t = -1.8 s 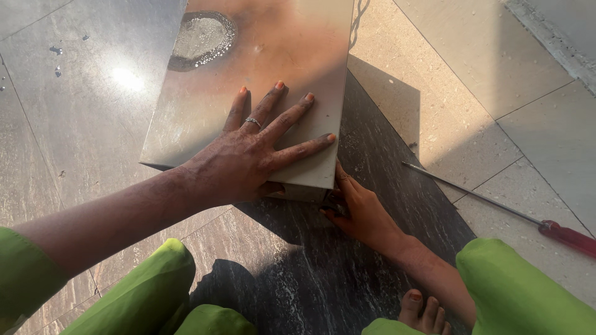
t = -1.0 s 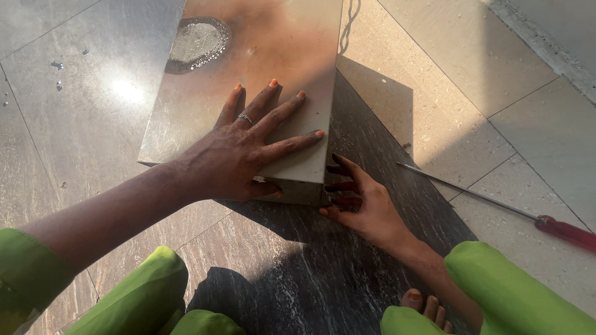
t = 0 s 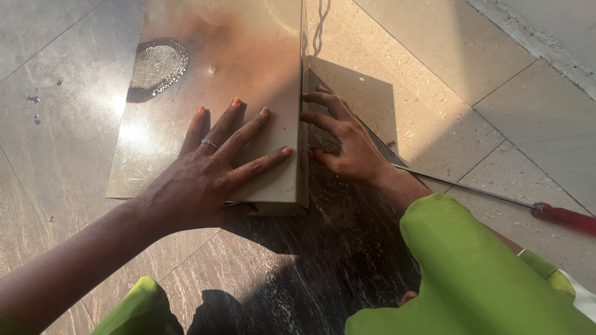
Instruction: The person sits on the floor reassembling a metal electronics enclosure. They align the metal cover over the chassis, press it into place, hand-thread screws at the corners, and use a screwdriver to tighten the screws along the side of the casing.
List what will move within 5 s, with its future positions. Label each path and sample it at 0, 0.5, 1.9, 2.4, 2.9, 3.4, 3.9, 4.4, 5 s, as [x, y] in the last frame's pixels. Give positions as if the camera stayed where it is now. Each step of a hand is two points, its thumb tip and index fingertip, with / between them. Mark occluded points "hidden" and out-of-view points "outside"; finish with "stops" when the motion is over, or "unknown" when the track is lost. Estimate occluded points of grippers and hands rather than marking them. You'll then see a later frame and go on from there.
grey metal electronics enclosure: [216, 98] [217, 99] [244, 105] [254, 108] [265, 111] [270, 120] [277, 118] [272, 120] [277, 123]
left hand: [253, 231]/[292, 155] [248, 226]/[298, 160] [157, 16]/[160, 3] unknown
right hand: [305, 156]/[294, 113] [307, 200]/[298, 112] [306, 211]/[270, 167] [330, 215]/[291, 183] [354, 186]/[323, 174] [390, 109]/[359, 97] [322, 277]/[349, 204] [309, 263]/[338, 196] [321, 259]/[335, 201]

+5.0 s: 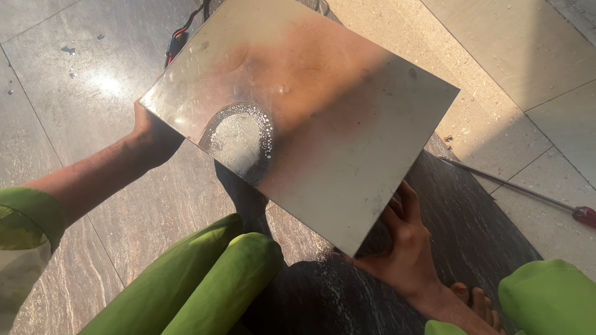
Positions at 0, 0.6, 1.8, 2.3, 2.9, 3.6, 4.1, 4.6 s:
grey metal electronics enclosure: [303, 112] [315, 149] [332, 166] [333, 138] [313, 73] [314, 100] [310, 102] [308, 105]
left hand: [151, 90]/[184, 92] [170, 180]/[192, 166] [98, 156]/[160, 203] [199, 151]/[199, 179] [185, 76]/[189, 101] [188, 97]/[194, 131] [184, 99]/[183, 138] [178, 106]/[184, 136]
right hand: [340, 251]/[360, 194] [391, 257]/[403, 210] [497, 85]/[463, 91] [496, 39]/[438, 63] [435, 25]/[401, 46] [440, 60]/[406, 78] [452, 65]/[424, 83] [455, 64]/[421, 85]

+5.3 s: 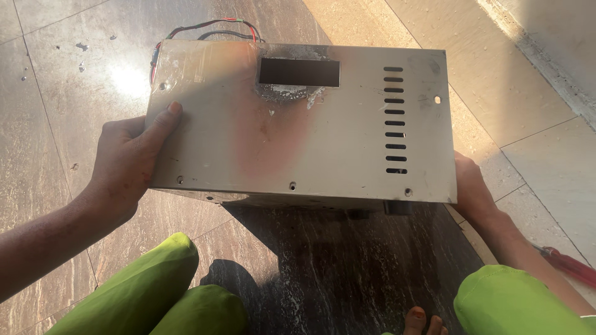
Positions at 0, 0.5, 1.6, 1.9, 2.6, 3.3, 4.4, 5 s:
small metal screw: hidden hidden hidden hidden [423, 178] [434, 113] [409, 126] [409, 124]
left hand: [173, 111]/[185, 136] [170, 112]/[182, 137] [173, 112]/[171, 121] [199, 117]/[163, 68] [353, 207]/[397, 179] [336, 218]/[384, 195] [333, 218]/[380, 197] [328, 219]/[378, 197]
right hand: [427, 174]/[434, 171] [452, 168]/[461, 173] [423, 171]/[440, 166] [435, 162]/[443, 161] [433, 192]/[434, 172] [434, 121]/[445, 115] [409, 134]/[416, 125] [410, 131]/[419, 120]

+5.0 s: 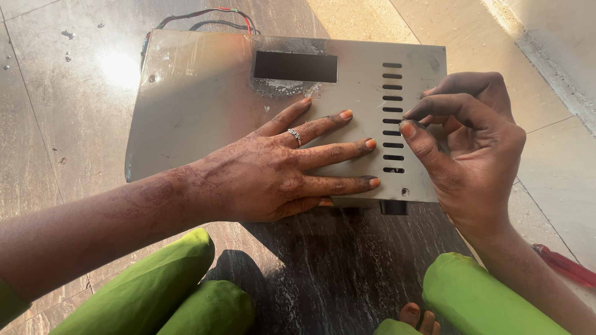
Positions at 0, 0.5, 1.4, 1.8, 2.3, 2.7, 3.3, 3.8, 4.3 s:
grey metal electronics enclosure: [292, 119] [298, 118] [300, 116] [300, 117] [303, 114] [310, 112] [315, 109] [315, 108] [311, 110]
small metal screw: [404, 118] [413, 183] [416, 190] [425, 184] [412, 177] hidden hidden hidden hidden
left hand: [321, 213]/[372, 192] [327, 212]/[379, 188] [336, 209]/[383, 187] [336, 210]/[384, 188] [342, 198]/[386, 179] [349, 182]/[387, 168] [359, 188]/[400, 167] [359, 191]/[404, 168] [357, 193]/[400, 170]
right hand: [405, 125]/[414, 114] [423, 193]/[428, 168] [428, 209]/[431, 181] [437, 201]/[429, 176] [433, 199]/[424, 175] [427, 190]/[420, 167] [431, 184]/[433, 165] [434, 189]/[438, 163] [428, 190]/[442, 166]

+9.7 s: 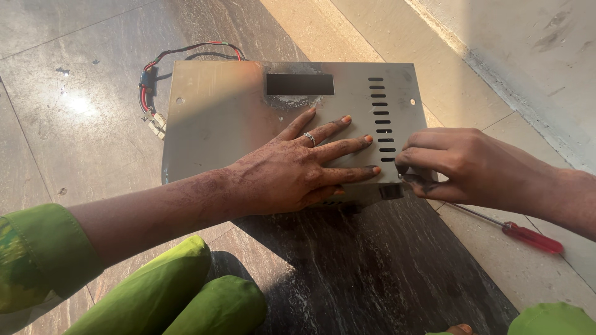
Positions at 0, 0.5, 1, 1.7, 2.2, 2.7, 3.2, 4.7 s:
small metal screw: [401, 175] hidden hidden hidden hidden hidden hidden [389, 182]
left hand: [339, 199]/[376, 175] [340, 200]/[377, 175] [342, 199]/[376, 174] [340, 200]/[374, 175] [342, 169]/[372, 140] [326, 165]/[358, 134] [322, 181]/[354, 133] [295, 155]/[309, 107]
right hand: [409, 195]/[398, 167] [417, 195]/[405, 179] [418, 192]/[404, 171] [402, 196]/[395, 169] [409, 182]/[392, 169] [407, 179]/[393, 168] [397, 181]/[393, 164] [383, 167]/[376, 164]

